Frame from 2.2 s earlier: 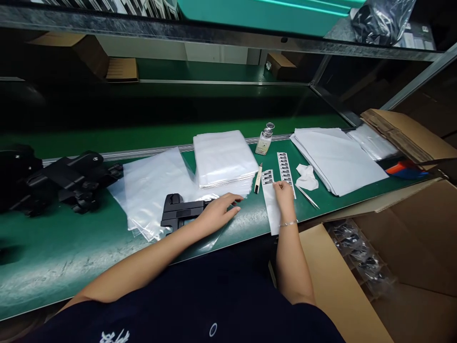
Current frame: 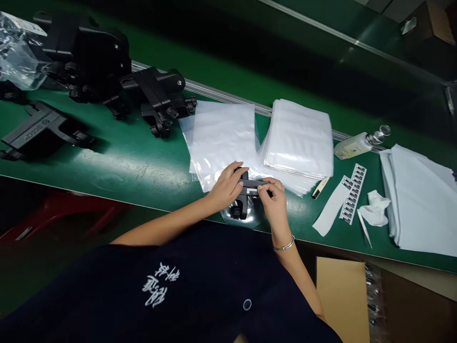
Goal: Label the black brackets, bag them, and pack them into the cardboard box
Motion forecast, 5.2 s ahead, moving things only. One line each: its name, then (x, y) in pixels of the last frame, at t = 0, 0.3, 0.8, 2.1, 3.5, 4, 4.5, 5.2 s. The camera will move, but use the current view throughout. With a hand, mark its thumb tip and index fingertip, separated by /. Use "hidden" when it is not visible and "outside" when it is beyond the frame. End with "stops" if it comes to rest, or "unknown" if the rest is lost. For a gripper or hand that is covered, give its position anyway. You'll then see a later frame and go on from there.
black plastic bracket: (247, 189) (247, 188) (248, 188) (302, 192) hidden (261, 194) (239, 184) (274, 225)
clear plastic bag: (243, 212) (243, 212) (243, 212) (240, 194) (242, 188) (232, 167) (244, 185) (286, 224)
left hand: (241, 182)/(249, 170) (240, 182)/(249, 170) (242, 194)/(250, 191) (260, 218)/(267, 204) (244, 189)/(245, 192) (254, 208)/(273, 199) (295, 235)/(314, 238) (283, 227)/(292, 188)
right hand: (259, 186)/(259, 194) (259, 186)/(258, 194) (258, 186)/(257, 195) (310, 209)/(309, 192) unknown

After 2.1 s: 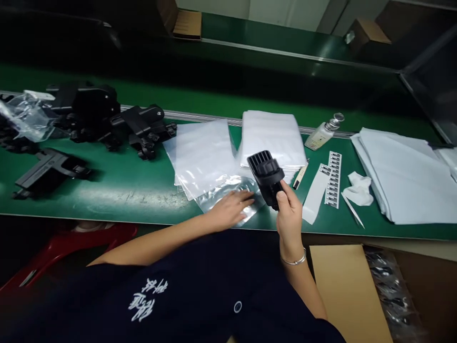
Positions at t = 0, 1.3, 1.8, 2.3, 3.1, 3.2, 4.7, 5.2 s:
black plastic bracket: (268, 179) hidden (236, 190) (215, 185) (257, 218) (285, 233) hidden hidden
black plastic bracket: (50, 173) (50, 173) (50, 173) (50, 173) (50, 173) (50, 173) (50, 173) (42, 162)
clear plastic bag: (227, 198) (229, 193) (212, 173) (225, 187) (267, 215) (266, 225) hidden hidden
left hand: (244, 215)/(250, 202) (227, 192)/(230, 195) (231, 203)/(248, 192) (267, 219)/(287, 219) (259, 216)/(265, 180) (266, 234)/(284, 188) (192, 168)/(197, 161) (42, 162)/(46, 167)

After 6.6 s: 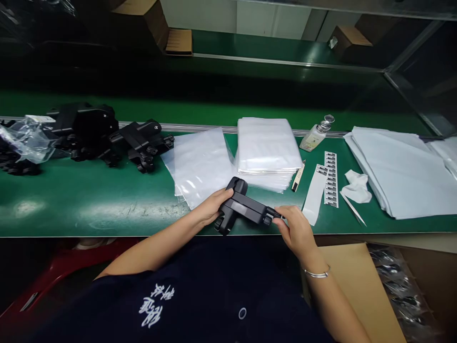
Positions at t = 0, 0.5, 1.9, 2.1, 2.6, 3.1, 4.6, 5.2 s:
black plastic bracket: (244, 207) (257, 210) (231, 194) (233, 192) (220, 183) (247, 197) (229, 204) (237, 200)
left hand: (234, 189)/(238, 192) (241, 215)/(251, 199) (209, 178)/(220, 177) (210, 185)/(217, 174) (193, 164)/(209, 171) (228, 189)/(236, 169) (228, 184)/(239, 193) (223, 186)/(235, 198)
right hand: (276, 217)/(274, 209) (286, 219)/(290, 211) (258, 198)/(260, 192) (260, 190)/(258, 194) (247, 200)/(242, 189) (269, 190)/(264, 181) (232, 209)/(244, 198) (241, 197)/(251, 194)

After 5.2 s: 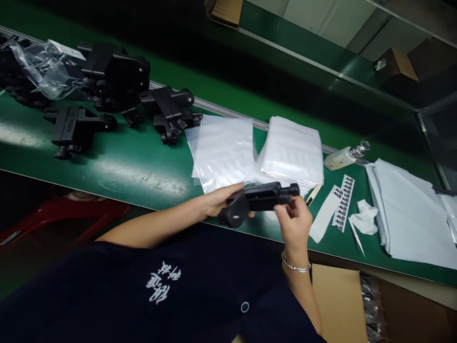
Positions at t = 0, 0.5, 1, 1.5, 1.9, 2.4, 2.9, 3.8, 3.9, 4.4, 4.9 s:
black plastic bracket: (257, 200) (231, 186) (240, 182) (237, 184) (237, 184) (237, 184) (240, 187) (248, 196) stops
white label backing strip: (325, 213) (325, 213) (322, 215) (310, 221) (301, 230) (291, 225) (323, 228) stops
small printed label: hidden hidden hidden hidden (316, 215) (315, 214) (290, 207) (252, 196) stops
left hand: (246, 183)/(255, 198) (240, 170)/(237, 168) (278, 198)/(277, 189) (313, 214)/(319, 197) (313, 221)/(312, 215) (297, 207)/(305, 212) (243, 175)/(250, 167) (241, 190)/(249, 182) (241, 190)/(249, 182) (242, 191)/(249, 182) (241, 208)/(249, 203)
right hand: (273, 203)/(278, 201) (338, 217)/(337, 218) (339, 198)/(340, 193) (332, 208)/(327, 208) (322, 222)/(319, 222) (324, 221)/(330, 207) (334, 206)/(346, 199) (258, 191)/(258, 199) (258, 191)/(257, 199) (257, 192)/(258, 199) (262, 204)/(262, 187)

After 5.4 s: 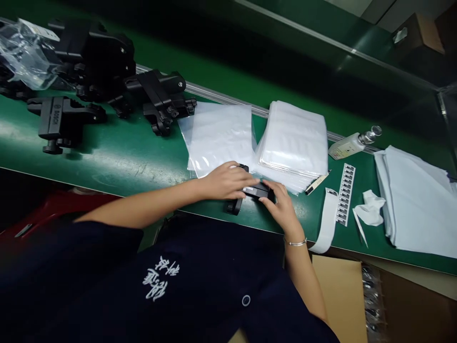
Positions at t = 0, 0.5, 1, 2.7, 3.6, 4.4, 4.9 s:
black plastic bracket: (251, 190) (267, 187) (299, 193) (301, 219) (264, 211) (251, 181) (269, 168)
small printed label: (251, 191) (278, 191) hidden hidden (268, 210) hidden hidden
clear plastic bag: (220, 138) (222, 149) (235, 180) (236, 189) (232, 187) (238, 191) (248, 190)
left hand: (247, 195)/(255, 183) (235, 199)/(241, 182) (252, 212)/(259, 196) (231, 187)/(226, 188) (230, 189)/(230, 193) (265, 205)/(261, 208) (288, 195)/(286, 197)
right hand: (261, 198)/(261, 181) (287, 208)/(292, 191) (321, 213)/(310, 198) (312, 217)/(293, 200) (282, 219)/(278, 206) (262, 207)/(261, 195) (268, 195)/(270, 187)

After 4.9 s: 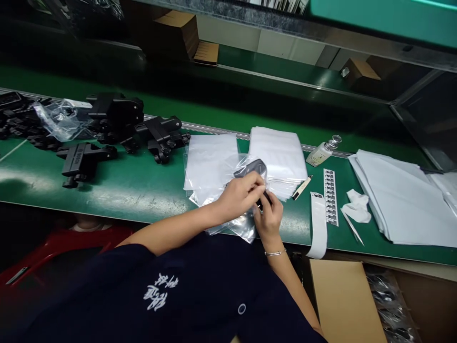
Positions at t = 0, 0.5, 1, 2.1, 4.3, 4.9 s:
black plastic bracket: (253, 178) (232, 179) (220, 197) (315, 266) hidden hidden
black plastic bracket: (82, 161) (82, 161) (82, 161) hidden (162, 173) (243, 201)
clear plastic bag: (236, 198) (229, 191) (236, 207) (314, 264) hidden hidden
left hand: (264, 193)/(263, 196) (271, 219)/(266, 222) (224, 190)/(238, 181) (278, 241)/(296, 223) (169, 176)/(181, 167) (237, 183)/(238, 184)
right hand: (254, 201)/(256, 194) (243, 187)/(247, 172) (233, 216)/(220, 210) (335, 280)/(327, 278) (230, 204)/(228, 185) (272, 208)/(270, 193)

